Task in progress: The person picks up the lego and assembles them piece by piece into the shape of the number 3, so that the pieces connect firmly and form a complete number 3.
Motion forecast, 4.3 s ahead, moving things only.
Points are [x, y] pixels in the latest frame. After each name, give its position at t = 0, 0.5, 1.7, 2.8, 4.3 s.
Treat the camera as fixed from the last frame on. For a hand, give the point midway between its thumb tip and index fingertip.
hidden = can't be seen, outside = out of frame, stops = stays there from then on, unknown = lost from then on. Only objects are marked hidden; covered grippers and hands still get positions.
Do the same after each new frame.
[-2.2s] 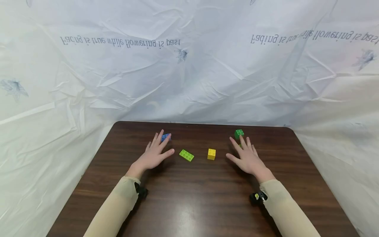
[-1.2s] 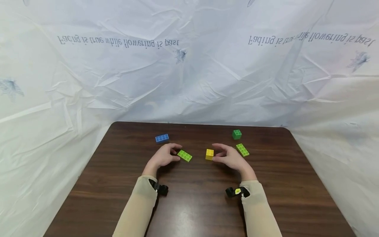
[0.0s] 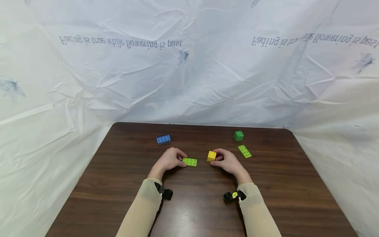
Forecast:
yellow square lego brick: [211, 156] [212, 156] [212, 156] [205, 156] [196, 158]
right hand: [214, 159] [213, 160] [213, 159] [205, 160] [196, 162]

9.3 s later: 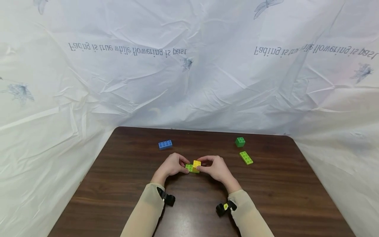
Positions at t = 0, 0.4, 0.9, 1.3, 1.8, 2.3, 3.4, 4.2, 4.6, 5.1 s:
left hand: [190, 169] [190, 169] [190, 169] [190, 169] [190, 169] [190, 170] [191, 170] [190, 167] [183, 158] [170, 148]

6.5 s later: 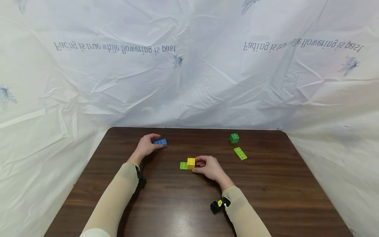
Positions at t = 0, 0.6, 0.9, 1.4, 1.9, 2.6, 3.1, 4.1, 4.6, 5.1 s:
blue rectangular lego brick: [160, 143] [162, 143] [162, 142] [163, 142] [169, 142] [180, 152] [184, 156] [187, 160] stops
left hand: [161, 141] [163, 143] [162, 143] [163, 143] [170, 143] [185, 153] [189, 157] [191, 161] stops

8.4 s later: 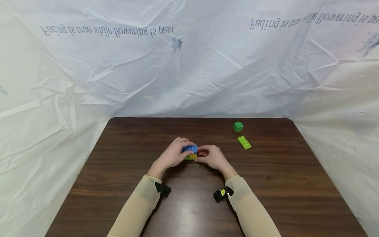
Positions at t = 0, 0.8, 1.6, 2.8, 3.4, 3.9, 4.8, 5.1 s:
left hand: [195, 150] [195, 150] [195, 151] [187, 150] stops

